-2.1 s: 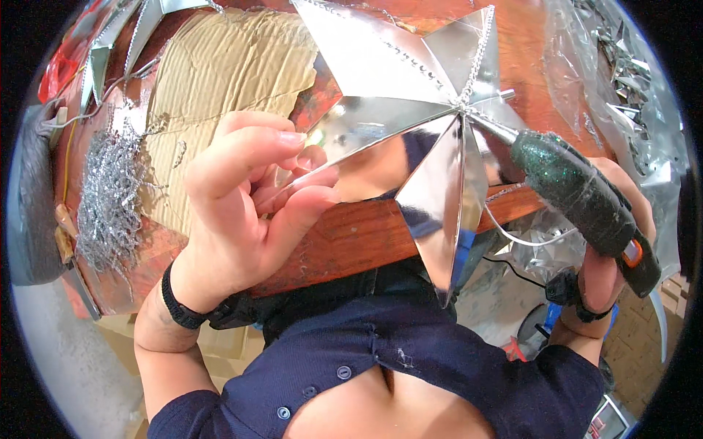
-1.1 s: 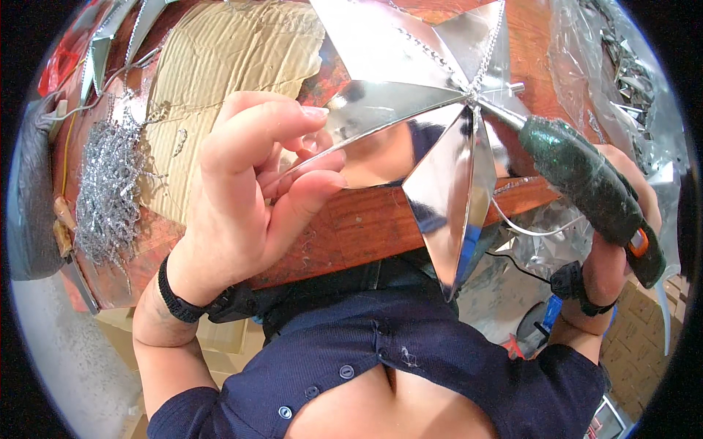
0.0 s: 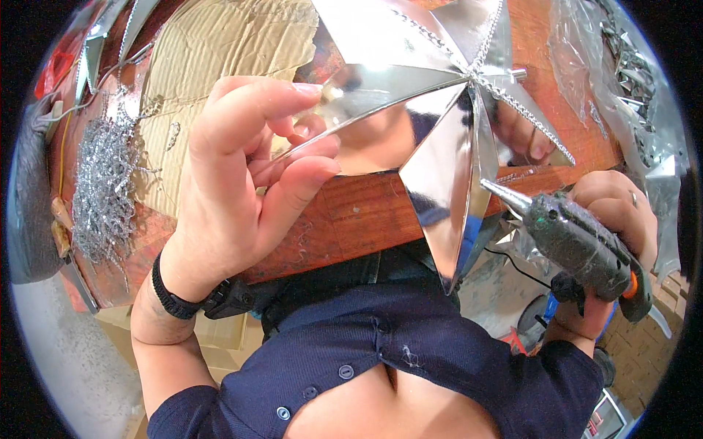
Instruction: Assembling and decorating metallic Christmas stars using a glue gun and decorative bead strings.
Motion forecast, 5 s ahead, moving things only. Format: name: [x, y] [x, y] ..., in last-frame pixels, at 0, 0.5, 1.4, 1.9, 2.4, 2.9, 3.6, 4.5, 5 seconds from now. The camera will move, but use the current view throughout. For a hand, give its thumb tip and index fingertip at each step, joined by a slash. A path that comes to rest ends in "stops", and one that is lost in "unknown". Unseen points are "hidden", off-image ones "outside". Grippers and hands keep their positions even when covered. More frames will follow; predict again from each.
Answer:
large silver metallic star: [464, 82] [465, 84] [487, 87] [504, 85] [497, 79] [496, 83] [471, 75] [477, 72] [477, 72]
green hot glue gun: [579, 244] [566, 255] [601, 340] [595, 350] [600, 338] [599, 343] [652, 197] [576, 99] [576, 99]
left hand: [326, 164]/[297, 81] [325, 165]/[297, 79] [340, 154]/outside [368, 144]/outside [370, 134]/outside [371, 133]/outside [347, 140]/[360, 9] [150, 90]/[151, 69] unknown
right hand: [566, 260]/[589, 220] [560, 283]/[584, 226] [544, 380]/[594, 294] [528, 383]/[596, 303] [533, 374]/[599, 295] [535, 373]/[602, 294] [645, 210]/[628, 173] [613, 137]/[618, 111] unknown

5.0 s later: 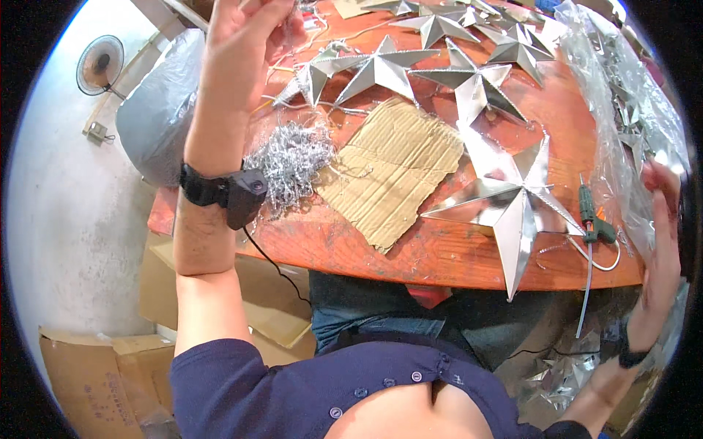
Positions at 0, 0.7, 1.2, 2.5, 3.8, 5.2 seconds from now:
silver bead string: [297, 27] [542, 142] [576, 243] [534, 256] [555, 317] [543, 196]
left hand: outside [428, 132]/[440, 126] [521, 176]/[504, 178] [498, 190]/[493, 188] [476, 253]/[483, 241] [532, 190]/[540, 150]
right hand: [656, 198]/[653, 165] [629, 147]/[596, 151] [634, 300]/[611, 302] [572, 330]/[557, 343] [569, 317]/[566, 308] [553, 204]/[552, 206]

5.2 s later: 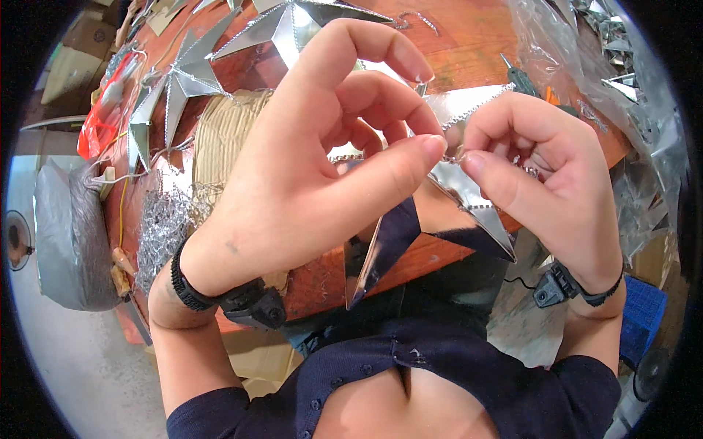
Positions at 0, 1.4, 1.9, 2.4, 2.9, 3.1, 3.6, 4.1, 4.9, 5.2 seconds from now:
silver bead string: [453, 160] [442, 174] [447, 190] [439, 181] [438, 183] [436, 181] [444, 187] [464, 205] [454, 192] [459, 195]
left hand: [425, 160]/[415, 72] [413, 170]/[408, 75] [401, 164]/[385, 79] [420, 154]/[414, 52] [376, 174]/[398, 160] [385, 205]/[383, 169] [378, 223]/[386, 209] [377, 220]/[381, 205] [390, 225]/[381, 202] [388, 225]/[383, 198]
right hand: [477, 165]/[479, 167] [493, 171]/[455, 161] [479, 174]/[450, 166] [464, 179]/[447, 168] [465, 181]/[445, 168] [463, 181]/[443, 167] [466, 181]/[446, 171] [479, 204]/[453, 187] [479, 197]/[450, 174] [480, 196]/[452, 179]

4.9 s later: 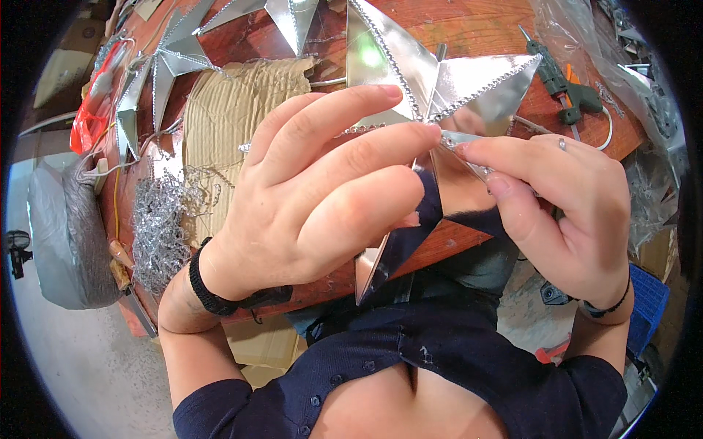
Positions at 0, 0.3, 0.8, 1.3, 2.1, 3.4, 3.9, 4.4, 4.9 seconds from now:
silver bead string: [483, 171] [489, 176] [484, 173] [502, 187] [482, 182] [483, 190] [478, 193] [473, 193] [470, 192]
left hand: [405, 208]/[398, 182] [403, 208]/[400, 177] [398, 195]/[401, 173] [416, 203]/[418, 138] [409, 201]/[413, 140] [401, 186]/[397, 120] [392, 176]/[401, 122] [387, 180]/[387, 115] [394, 193]/[382, 106]
right hand: [510, 178]/[478, 150] [511, 177]/[480, 155] [507, 176]/[479, 155] [549, 219]/[538, 165] [535, 232]/[519, 203] [552, 269]/[551, 252] [546, 259]/[541, 259] [538, 258]/[533, 258] [521, 251]/[515, 237]

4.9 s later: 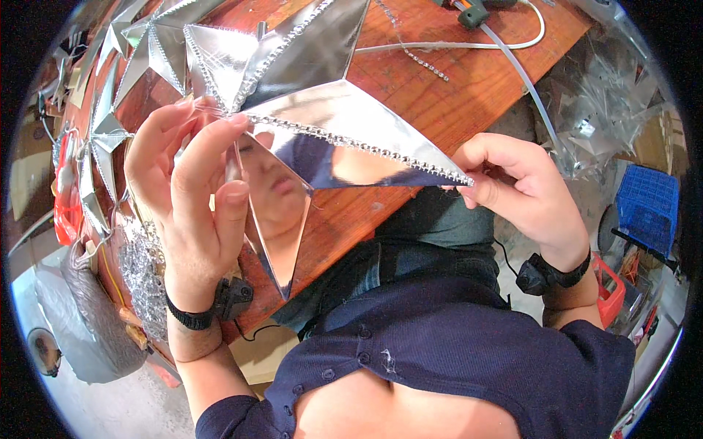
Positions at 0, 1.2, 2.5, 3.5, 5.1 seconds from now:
large silver metallic star: [250, 110] [262, 102] [252, 105] [301, 89] [321, 87]
green hot glue gun: [475, 9] hidden outside hidden [513, 88]
silver bead string: [360, 146] [357, 138] [357, 139] [362, 112] [341, 81]
left hand: [243, 187]/[220, 113] [247, 170]/[242, 116] [201, 220]/[188, 207] [322, 293]/[314, 232] [338, 267]/[307, 240]
right hand: [465, 188]/[452, 174] [362, 31]/[309, 7] outside unknown

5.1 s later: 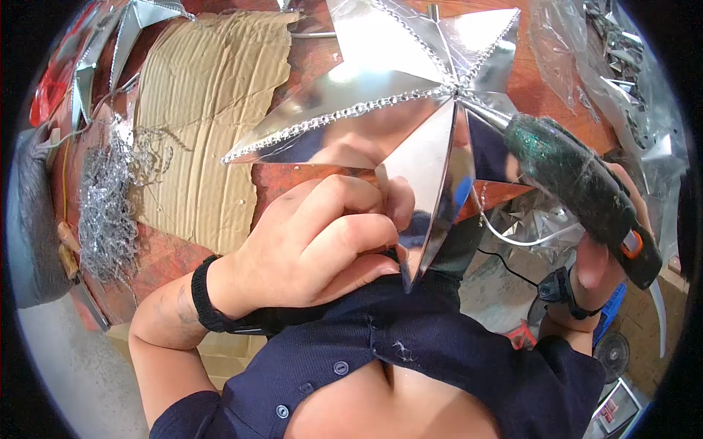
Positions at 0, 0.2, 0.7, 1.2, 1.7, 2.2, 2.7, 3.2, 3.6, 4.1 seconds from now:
large silver metallic star: [450, 99] [451, 96] [453, 94] [454, 90] [454, 88] [435, 83] [450, 88] [456, 90] stops
green hot glue gun: [577, 187] [579, 187] [572, 218] [548, 243] [538, 263] [518, 312] [524, 341] [535, 334] [534, 333] [527, 337]
silver bead string: [492, 115] [489, 111] [506, 124] [512, 132] [513, 134] [510, 128] [543, 113] [552, 116] stops
left hand: [386, 266]/[389, 231] [386, 266]/[390, 232] [393, 268]/[394, 235] [390, 264]/[395, 230] [389, 290]/[390, 227] [401, 236]/[397, 248] [476, 239]/[474, 259] [489, 236]/[478, 248] [486, 241]/[475, 258] [486, 243]/[477, 255]
right hand: [582, 216]/[587, 165] [581, 216]/[581, 166] [575, 248]/[572, 191] [546, 334]/[558, 222] [525, 313]/[557, 235] [497, 321]/[523, 296] [527, 324]/[549, 321] [497, 346]/[558, 309] [499, 345]/[557, 309] [495, 345]/[552, 311]

